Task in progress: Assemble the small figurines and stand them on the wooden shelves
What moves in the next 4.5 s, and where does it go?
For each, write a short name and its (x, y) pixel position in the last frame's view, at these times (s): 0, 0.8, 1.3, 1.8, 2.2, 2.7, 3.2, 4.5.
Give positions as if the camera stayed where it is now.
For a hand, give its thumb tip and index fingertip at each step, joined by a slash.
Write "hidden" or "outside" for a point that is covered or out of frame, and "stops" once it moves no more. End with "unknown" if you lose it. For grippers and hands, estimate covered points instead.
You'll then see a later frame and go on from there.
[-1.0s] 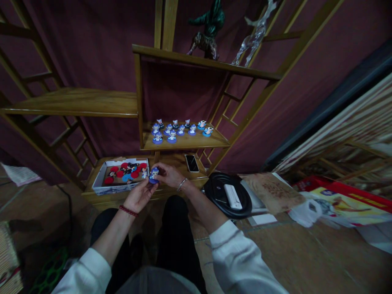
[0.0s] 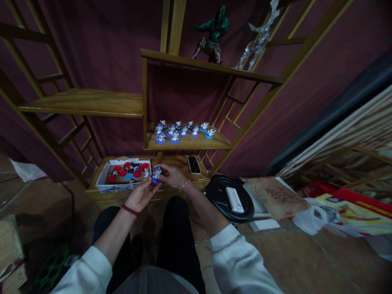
small purple and white figurine on a round purple base: (156, 175) (156, 176) (155, 177) (156, 176) (156, 176) (154, 174) (157, 172) (175, 165)
left hand: (152, 179)/(153, 175) (151, 180)/(152, 177) (152, 180)/(151, 176) (152, 180)/(153, 175) (152, 181)/(152, 176) (150, 179)/(151, 173) (153, 176)/(153, 173) (171, 169)/(170, 168)
right hand: (157, 177)/(154, 168) (156, 179)/(151, 170) (156, 178)/(152, 171) (156, 178)/(152, 170) (156, 179)/(152, 171) (154, 180)/(152, 166) (156, 181)/(155, 169) (173, 173)/(174, 160)

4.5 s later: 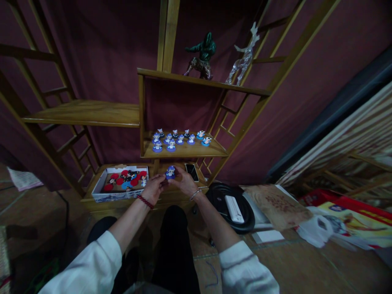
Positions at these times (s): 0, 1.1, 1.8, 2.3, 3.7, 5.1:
small purple and white figurine on a round purple base: (170, 172) (183, 166) (190, 156) (190, 149) (184, 145) (184, 145)
left hand: (166, 176)/(165, 176) (180, 173)/(181, 167) (184, 169)/(189, 159) (184, 166)/(189, 154) (181, 164)/(184, 152) (181, 165)/(185, 151)
right hand: (169, 181)/(170, 168) (181, 172)/(183, 161) (186, 163)/(188, 153) (186, 157)/(190, 146) (182, 151)/(184, 141) (184, 151)/(185, 143)

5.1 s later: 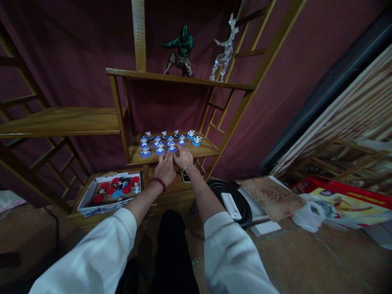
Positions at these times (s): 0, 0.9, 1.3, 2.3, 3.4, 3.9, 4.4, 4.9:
left hand: (170, 169)/(174, 153) (171, 170)/(173, 153) (171, 170)/(173, 153) (171, 170)/(173, 153) (168, 169)/(174, 153) (169, 170)/(173, 153) (164, 169)/(167, 157) (169, 165)/(170, 152)

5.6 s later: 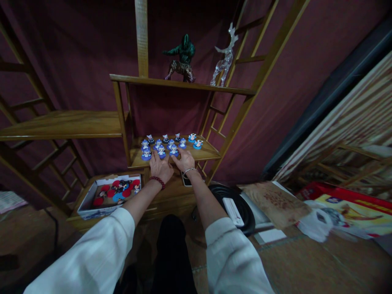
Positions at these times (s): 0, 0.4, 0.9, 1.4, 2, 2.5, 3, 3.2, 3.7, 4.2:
left hand: (169, 165)/(169, 155) (170, 163)/(168, 157) (169, 163)/(170, 157) (167, 165)/(170, 157) (165, 169)/(168, 159) (161, 182)/(164, 170) (160, 191)/(164, 180) (159, 195)/(162, 183) (146, 206)/(152, 195) (135, 209)/(139, 199)
right hand: (173, 156)/(176, 149) (173, 156)/(175, 149) (173, 156)/(175, 148) (173, 157)/(176, 148) (173, 157)/(176, 148) (175, 160)/(178, 150) (175, 177)/(173, 170) (169, 184)/(165, 178) (151, 196)/(145, 195) (138, 199)/(132, 197)

